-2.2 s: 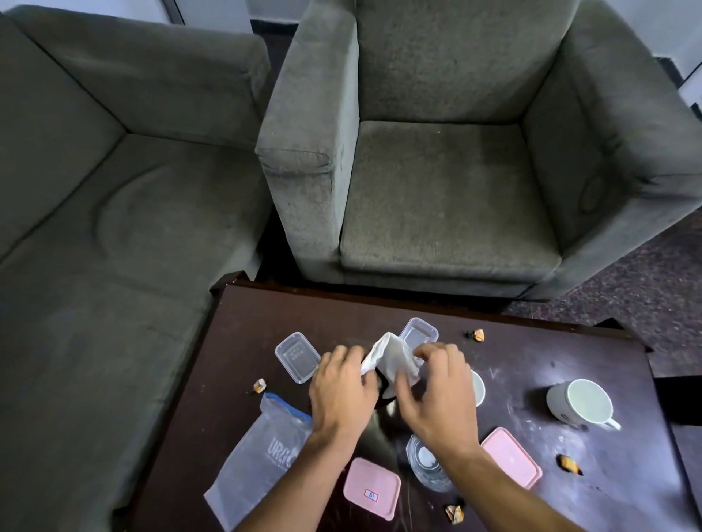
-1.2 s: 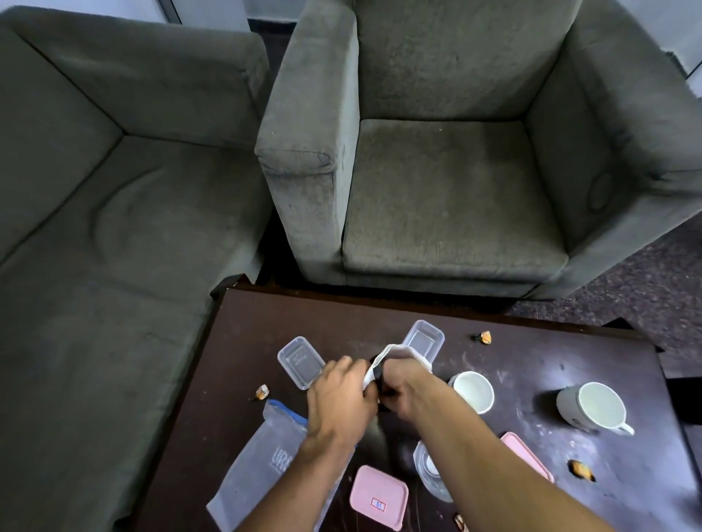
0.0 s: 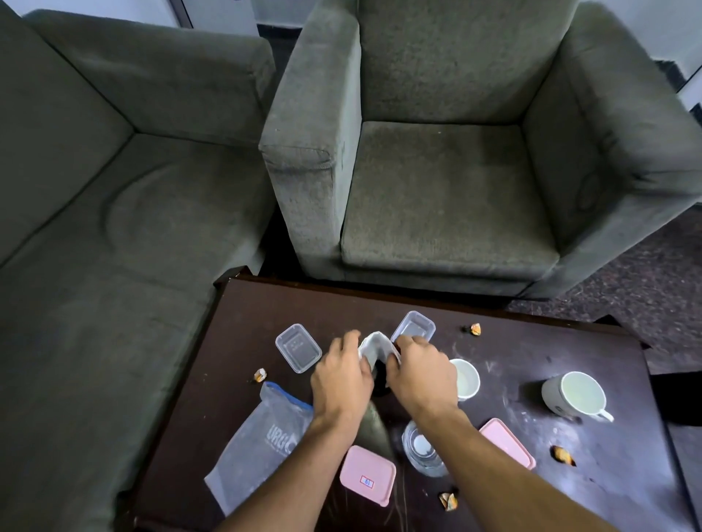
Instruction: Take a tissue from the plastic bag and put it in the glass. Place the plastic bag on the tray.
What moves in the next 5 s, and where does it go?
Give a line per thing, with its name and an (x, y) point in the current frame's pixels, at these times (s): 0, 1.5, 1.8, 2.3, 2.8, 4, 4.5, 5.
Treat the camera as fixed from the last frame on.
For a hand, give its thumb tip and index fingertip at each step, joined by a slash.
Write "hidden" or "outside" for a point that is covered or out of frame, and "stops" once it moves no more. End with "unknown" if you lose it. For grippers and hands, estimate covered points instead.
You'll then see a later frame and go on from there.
clear zip bag with blue seal: (261, 444) (238, 425) hidden hidden hidden hidden outside outside
left hand: (361, 354)/(358, 334) (208, 369)/(192, 315) unknown
right hand: (393, 349)/(399, 348) (274, 376)/(275, 371) unknown

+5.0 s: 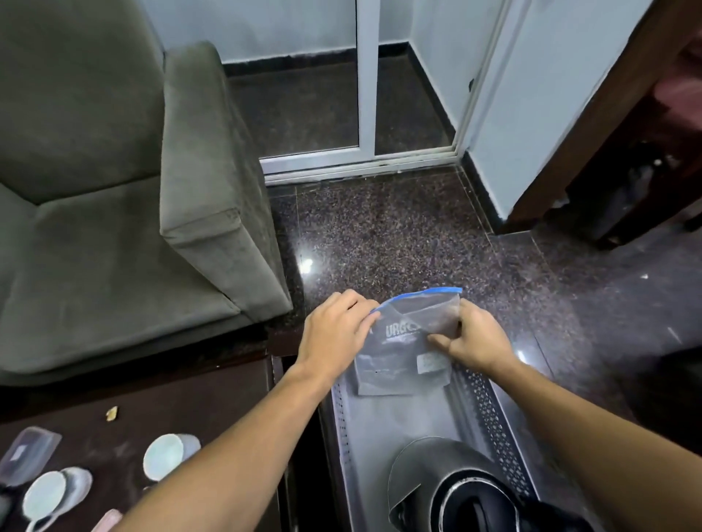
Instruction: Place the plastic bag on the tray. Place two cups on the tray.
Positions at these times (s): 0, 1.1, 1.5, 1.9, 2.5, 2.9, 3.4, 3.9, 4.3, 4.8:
clear zip bag with blue seal: (408, 342) (400, 350) (401, 356) (402, 353) (402, 349) (395, 362) (385, 373) stops
small white cup: (55, 495) (55, 495) (55, 495) (55, 495) (55, 495) (55, 495) (55, 495) (55, 495) (56, 485) (72, 478)
white mug: (169, 456) (169, 456) (169, 456) (169, 456) (169, 456) (169, 456) (169, 456) (169, 456) (152, 461) (154, 457)
left hand: (374, 311)/(373, 306) (376, 323)/(370, 323) (377, 328)/(371, 328) (376, 327)/(365, 332) (375, 336)/(366, 338) (377, 350)/(362, 332) (299, 351)/(278, 317) (41, 448)/(30, 422) (46, 496)/(17, 474) (61, 500)/(46, 465)
right hand: (431, 340)/(434, 322) (409, 380)/(410, 370) (404, 394)/(405, 380) (400, 391)/(403, 379) (390, 382)/(389, 374) (394, 381)/(401, 371) (369, 378)/(400, 374) (116, 432)/(146, 416) (127, 487)/(154, 436) (139, 487)/(158, 436)

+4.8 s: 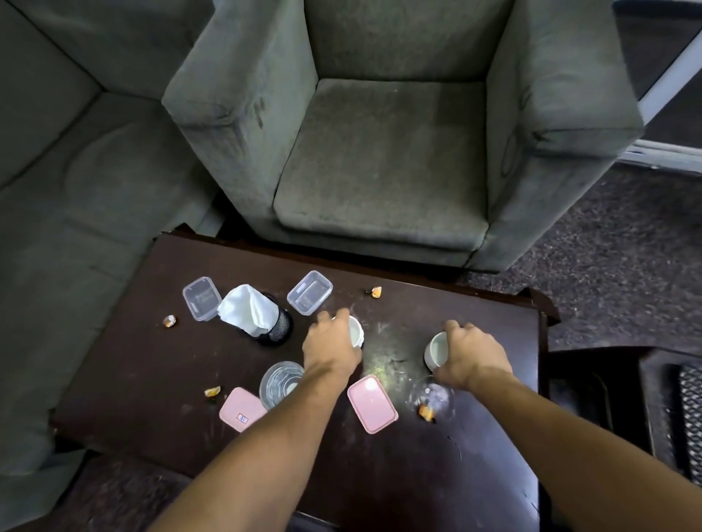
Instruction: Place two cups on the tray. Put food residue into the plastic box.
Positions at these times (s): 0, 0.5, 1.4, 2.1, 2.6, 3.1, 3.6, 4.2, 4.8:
small white cup: (353, 332) (576, 324) outside outside hidden hidden hidden hidden hidden
white mug: (438, 352) (639, 332) outside outside stops
pale orange food scrap: (169, 320) (169, 320) (169, 320) (169, 320) (169, 320) (169, 320) (169, 321) (169, 322) (188, 316)
orange food scrap: (212, 390) (212, 390) (212, 390) (212, 390) (212, 390) (210, 391) (208, 392) (201, 310) (224, 311)
left hand: (358, 348)/(345, 311) (592, 350)/(566, 302) outside unknown
right hand: (433, 373)/(447, 335) (661, 371)/(679, 317) outside unknown

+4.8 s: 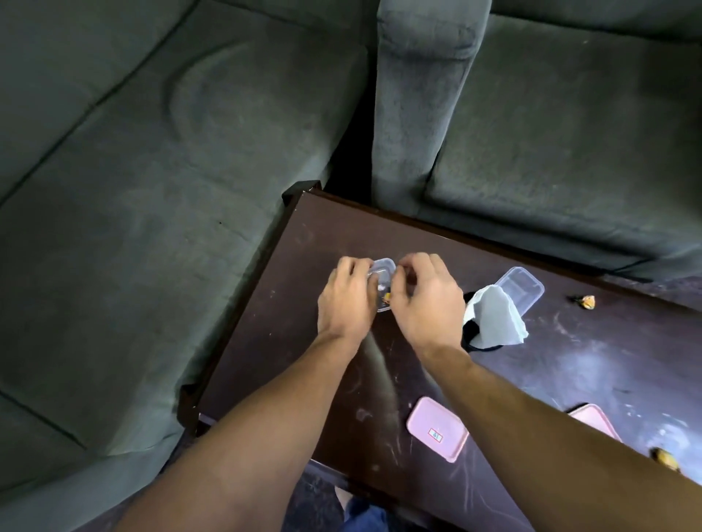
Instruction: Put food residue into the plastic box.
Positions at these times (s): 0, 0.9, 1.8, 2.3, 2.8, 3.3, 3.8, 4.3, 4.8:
clear plastic box: (383, 283) (397, 285) stops
clear plastic box: (520, 290) (506, 291) (337, 299) (378, 364) (388, 377) (383, 373) stops
pale orange food scrap: (356, 301) (392, 294) stops
long orange food scrap: (666, 460) (666, 460) (666, 460) (666, 460) (666, 460) (666, 460) (664, 449) (649, 450) (636, 376)
small orange food scrap: (587, 302) (587, 302) (587, 302) (587, 302) (587, 302) (587, 302) (587, 302) (596, 304) (645, 331)
left hand: (376, 279)/(370, 265) (385, 278)/(380, 259) (346, 290)/(356, 295) (359, 352)/(359, 357) (400, 401)/(388, 394) (592, 518)/(574, 523) (673, 394)/(666, 378) (593, 309)/(586, 301) (649, 338)/(637, 327)
right hand: (401, 269)/(404, 267) (485, 283)/(530, 284) (341, 325)/(355, 288) (395, 417)/(415, 387) (523, 480)/(539, 475) (584, 484)/(598, 477) (683, 454)/(683, 438) (662, 464)/(659, 448) (624, 376)/(639, 371)

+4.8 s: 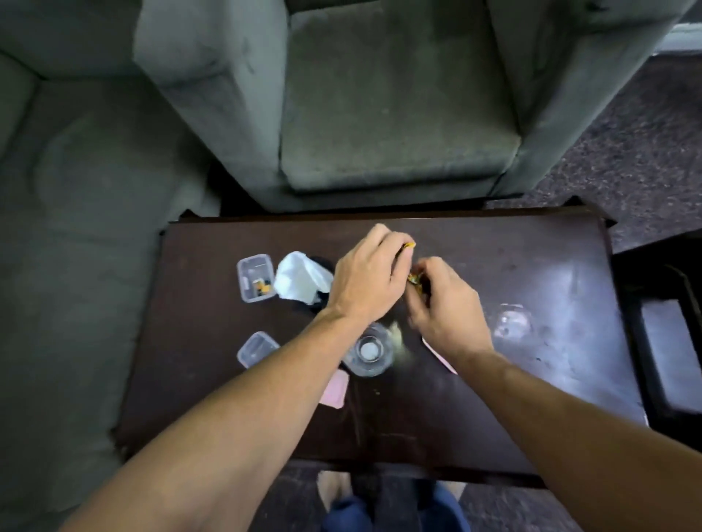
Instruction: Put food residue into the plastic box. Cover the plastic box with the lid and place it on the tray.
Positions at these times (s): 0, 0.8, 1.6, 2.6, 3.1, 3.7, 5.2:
clear plastic box: (258, 350) (263, 355) (261, 360) (253, 360) (246, 358) (247, 391) hidden
pink lid: (336, 388) (336, 388) (311, 385) (266, 348) (264, 344) (264, 360) (264, 360)
pink lid: (439, 355) (439, 355) (439, 355) (439, 355) (439, 355) (443, 338) (241, 294)
long orange food scrap: (416, 282) hidden (270, 369) hidden hidden hidden hidden
small orange food scrap: (409, 245) hidden (250, 360) hidden hidden hidden hidden
left hand: (407, 249)/(406, 243) (250, 348)/(257, 337) (234, 358)/(235, 347) (243, 346)/(245, 338) (238, 338)/(232, 327) (311, 307)/(317, 328) (208, 275)/(219, 276)
right hand: (404, 286)/(414, 278) (254, 359)/(267, 351) (301, 406)/(323, 367) (242, 368)/(272, 340) (246, 360)/(266, 341) (450, 347)/(467, 335) (199, 318)/(237, 305)

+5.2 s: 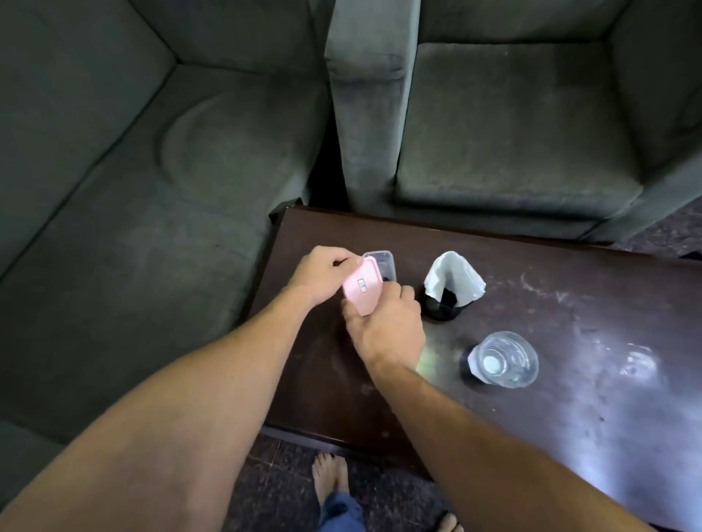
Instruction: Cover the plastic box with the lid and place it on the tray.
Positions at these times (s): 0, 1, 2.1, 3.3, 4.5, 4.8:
clear plastic box: (382, 264) (378, 275) (379, 354) (398, 345) outside outside
pink lid: (363, 285) (379, 269) (380, 349) (401, 337) outside outside
left hand: (357, 259)/(362, 262) (367, 252)/(370, 254) (369, 336)/(361, 339) (395, 324)/(396, 320) outside outside
right hand: (350, 298)/(382, 292) (361, 280)/(389, 282) (369, 374)/(396, 348) (433, 334)/(420, 344) outside outside

